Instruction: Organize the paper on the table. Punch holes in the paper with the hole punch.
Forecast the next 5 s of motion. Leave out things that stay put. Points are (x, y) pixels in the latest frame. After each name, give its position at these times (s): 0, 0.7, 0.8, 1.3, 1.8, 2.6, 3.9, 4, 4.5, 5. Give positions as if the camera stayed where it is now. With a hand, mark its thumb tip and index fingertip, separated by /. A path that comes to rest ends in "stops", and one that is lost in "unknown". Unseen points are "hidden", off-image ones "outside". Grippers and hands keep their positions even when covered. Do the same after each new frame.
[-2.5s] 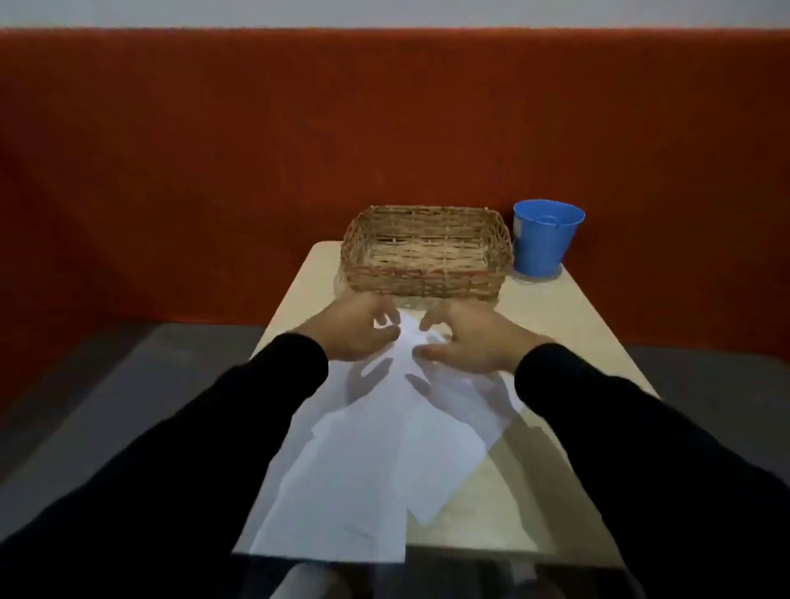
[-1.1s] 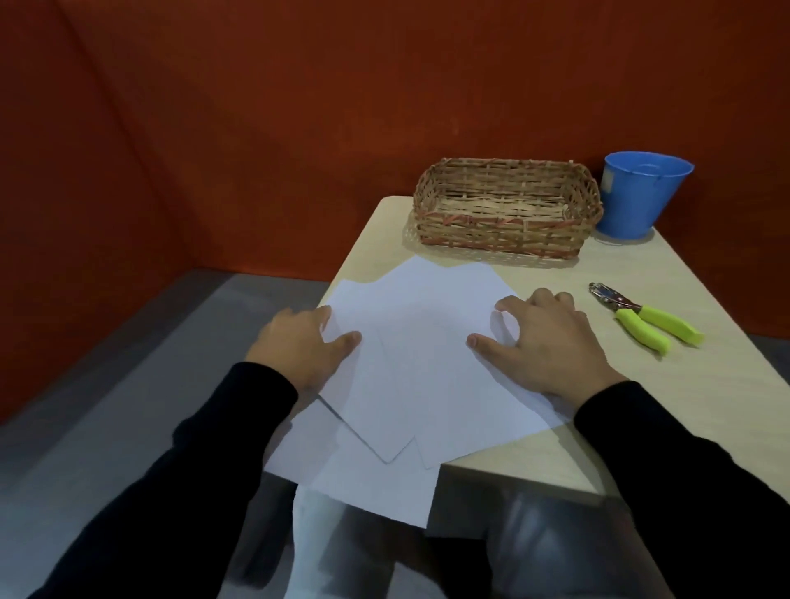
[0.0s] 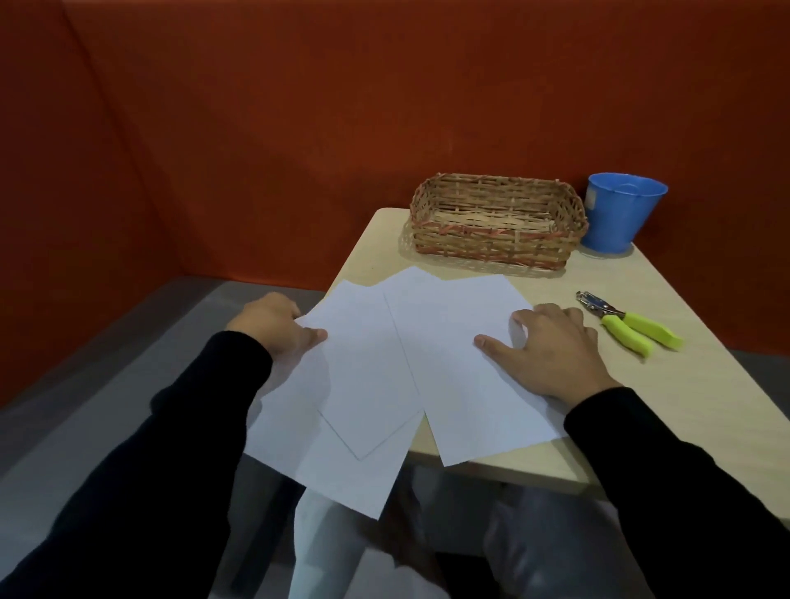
stack of white paper sheets: (401, 371) (384, 359) (387, 359) (410, 326) (434, 272) (500, 166) (509, 188) (515, 185) (509, 192) (497, 209)
left hand: (326, 329)/(298, 331) (326, 332)/(300, 337) (337, 294)/(300, 330) (338, 324)/(346, 300) (357, 307)/(350, 237) (434, 206)/(418, 178) (438, 224)/(436, 204) (435, 219)/(432, 198) (434, 248)/(438, 227) (442, 251)/(428, 175)
right hand: (478, 334)/(514, 335) (450, 324)/(486, 329) (435, 328)/(466, 329) (455, 318)/(499, 275) (486, 273)/(485, 244) (544, 202)/(544, 192) (542, 232)/(547, 214) (540, 234)/(542, 218) (528, 256)/(527, 243) (532, 262)/(526, 244)

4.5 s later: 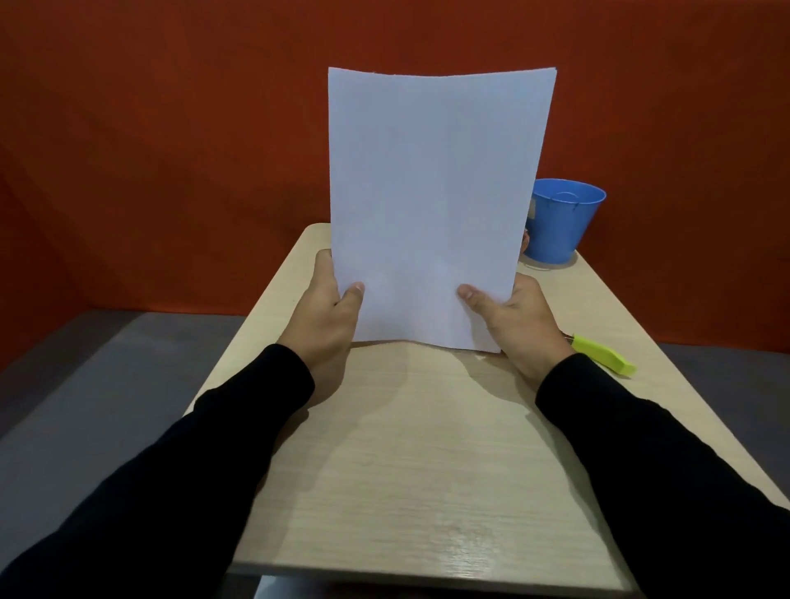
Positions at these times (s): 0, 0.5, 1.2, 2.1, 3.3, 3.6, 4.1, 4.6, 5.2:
stack of white paper sheets: (434, 212) (420, 235) (382, 223) (342, 208) (349, 213) (349, 210) (352, 208) (354, 204) (348, 201)
green-handled hole punch: (592, 352) (581, 350) (566, 348) (461, 342) (451, 351) stops
left hand: (355, 281)/(358, 256) (361, 288)/(335, 197) (363, 286)/(375, 264) (354, 257)/(353, 232) (386, 281)/(359, 229) (386, 281)/(360, 226) (390, 281)/(363, 225) (401, 288)/(367, 226) (398, 283)/(363, 222)
right hand: (463, 284)/(461, 268) (467, 292)/(459, 271) (541, 372)/(565, 344) (445, 337)/(444, 354) (436, 343)/(451, 366) (436, 341)/(450, 364) (435, 340)/(445, 359) (434, 337)/(446, 360) (433, 331)/(450, 359)

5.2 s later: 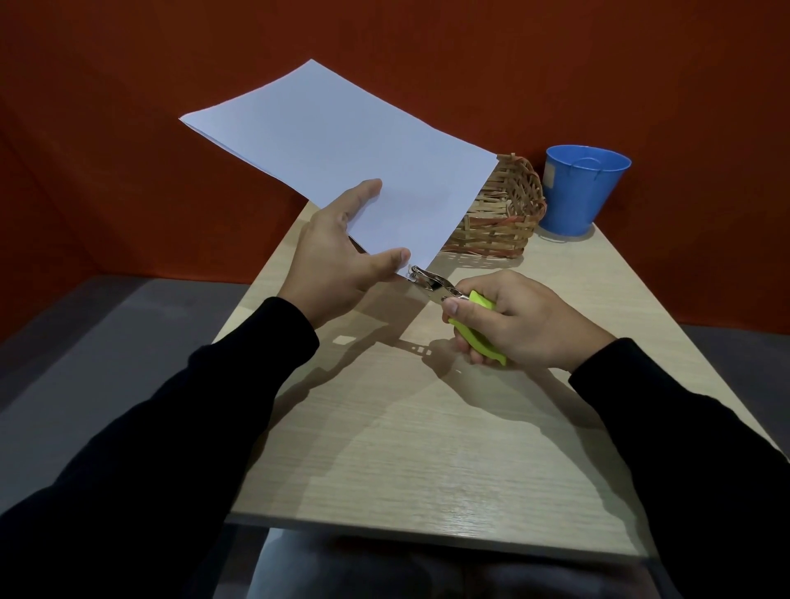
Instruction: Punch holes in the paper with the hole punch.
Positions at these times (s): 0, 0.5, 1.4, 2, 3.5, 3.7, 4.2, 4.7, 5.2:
stack of white paper sheets: (358, 158) (357, 161) (358, 162) (358, 172) (424, 228) (431, 227) (444, 220) (438, 163) (446, 172)
green-handled hole punch: (465, 311) (466, 313) (467, 312) (465, 311) (563, 235) (578, 226) (598, 208) (588, 211) (567, 223)
left hand: (408, 247)/(373, 182) (406, 247)/(372, 181) (408, 248)/(372, 182) (408, 251)/(373, 187) (376, 266)/(420, 219) (369, 253)/(422, 223) (390, 222)/(397, 174) (379, 212)/(318, 104) (385, 241)/(320, 138)
right hand: (444, 297)/(460, 327) (443, 299)/(458, 327) (444, 297)/(462, 325) (445, 300)/(469, 325) (518, 229)/(524, 230) (529, 238)/(549, 219) (541, 234)/(569, 203) (539, 221)/(560, 202) (527, 238)/(543, 216)

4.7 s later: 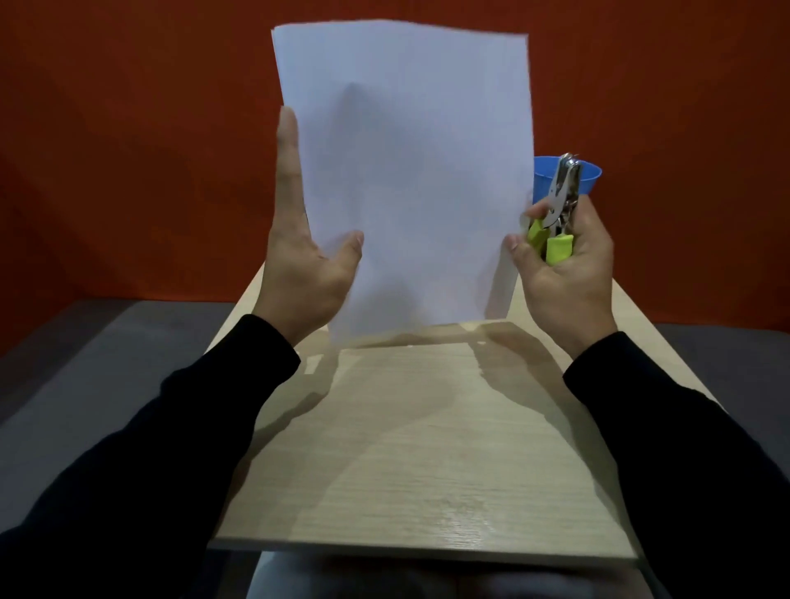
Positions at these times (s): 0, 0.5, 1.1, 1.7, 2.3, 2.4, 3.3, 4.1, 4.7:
stack of white paper sheets: (411, 183) (420, 190) (425, 219) (359, 169) (330, 158) (333, 159) (342, 171) (341, 171) (346, 179)
green-handled hole punch: (557, 222) (539, 235) (556, 223) (521, 246) (466, 307) stops
left hand: (357, 231)/(292, 131) (365, 258)/(297, 162) (390, 292)/(400, 261) (358, 255)/(354, 221) (351, 240)/(340, 206) (351, 242)/(343, 207) (358, 248)/(351, 214) stops
right hand: (511, 234)/(530, 216) (503, 250)/(515, 228) (517, 247)/(527, 223) (496, 258)/(498, 254) (446, 304)/(456, 326) stops

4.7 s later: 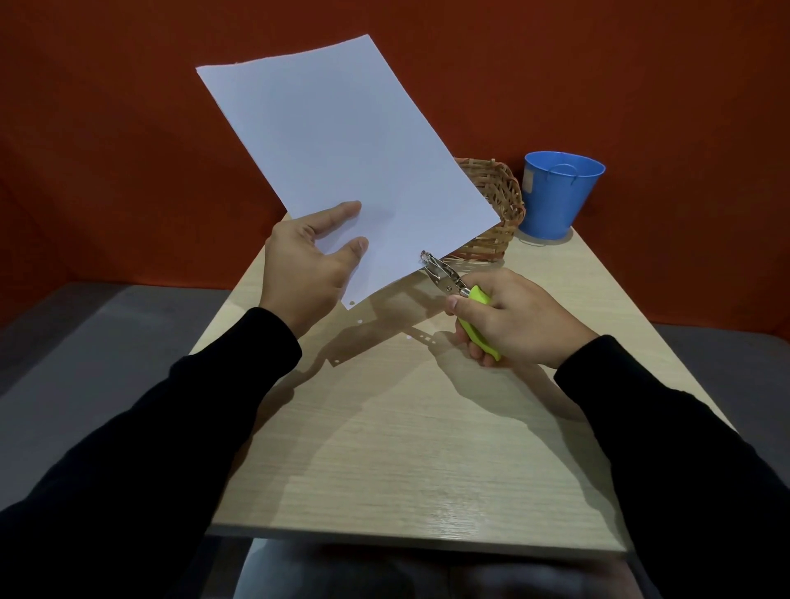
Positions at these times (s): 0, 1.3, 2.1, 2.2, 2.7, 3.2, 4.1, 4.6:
stack of white paper sheets: (349, 164) (353, 179) (373, 148) (363, 142) (346, 137) (351, 166) (418, 199) (433, 176)
green-handled hole punch: (465, 299) (469, 304) (477, 285) (489, 282) (502, 281) (538, 246) (544, 234) (558, 228)
left hand: (361, 238)/(353, 204) (364, 244)/(353, 212) (356, 236)/(354, 202) (350, 233)/(348, 198) (348, 238)/(346, 203) (337, 241)/(336, 204) (370, 286)/(387, 258) (379, 266)/(388, 242)
right hand: (447, 294)/(458, 318) (450, 305)/(457, 323) (462, 287)/(463, 301) (474, 281)/(480, 298) (487, 274)/(483, 288) (506, 249)/(513, 249) (500, 260)/(518, 233) (512, 248)/(531, 219)

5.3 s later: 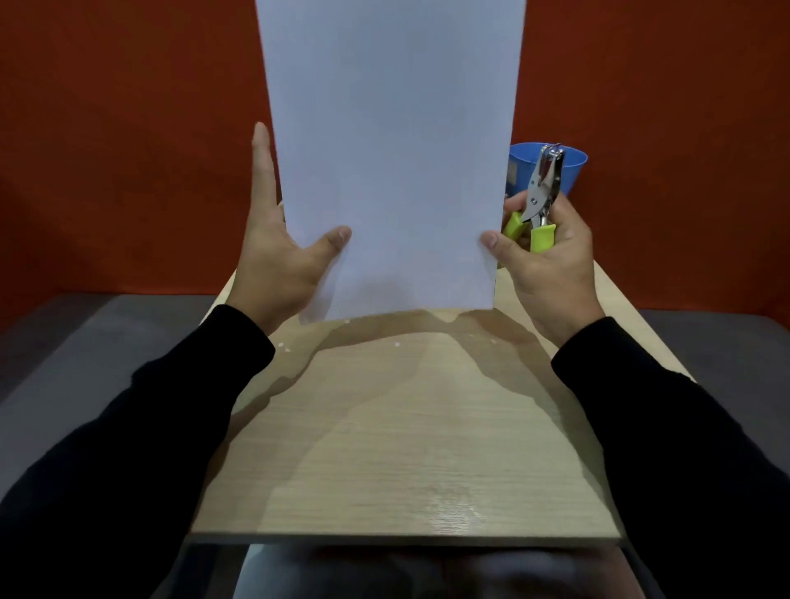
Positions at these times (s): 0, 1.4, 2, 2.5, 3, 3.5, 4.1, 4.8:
stack of white paper sheets: (395, 154) (400, 251) (418, 190) (328, 153) (306, 145) (313, 147) (318, 151) (319, 154)
green-handled hole punch: (537, 215) (517, 207) (543, 219) (475, 274) (483, 288) stops
left hand: (344, 232)/(269, 141) (359, 252)/(323, 193) (376, 269)/(383, 237) (303, 230)/(300, 192) (287, 222)/(283, 186) (294, 227)/(291, 190) (297, 229)/(296, 193) (298, 230)/(296, 195)
right hand: (486, 233)/(507, 211) (481, 248)/(477, 223) (501, 229)/(513, 218) (456, 275)/(454, 285) (461, 287)/(466, 306) (456, 282)/(464, 304) (458, 283)/(469, 308) (456, 284)/(468, 308)

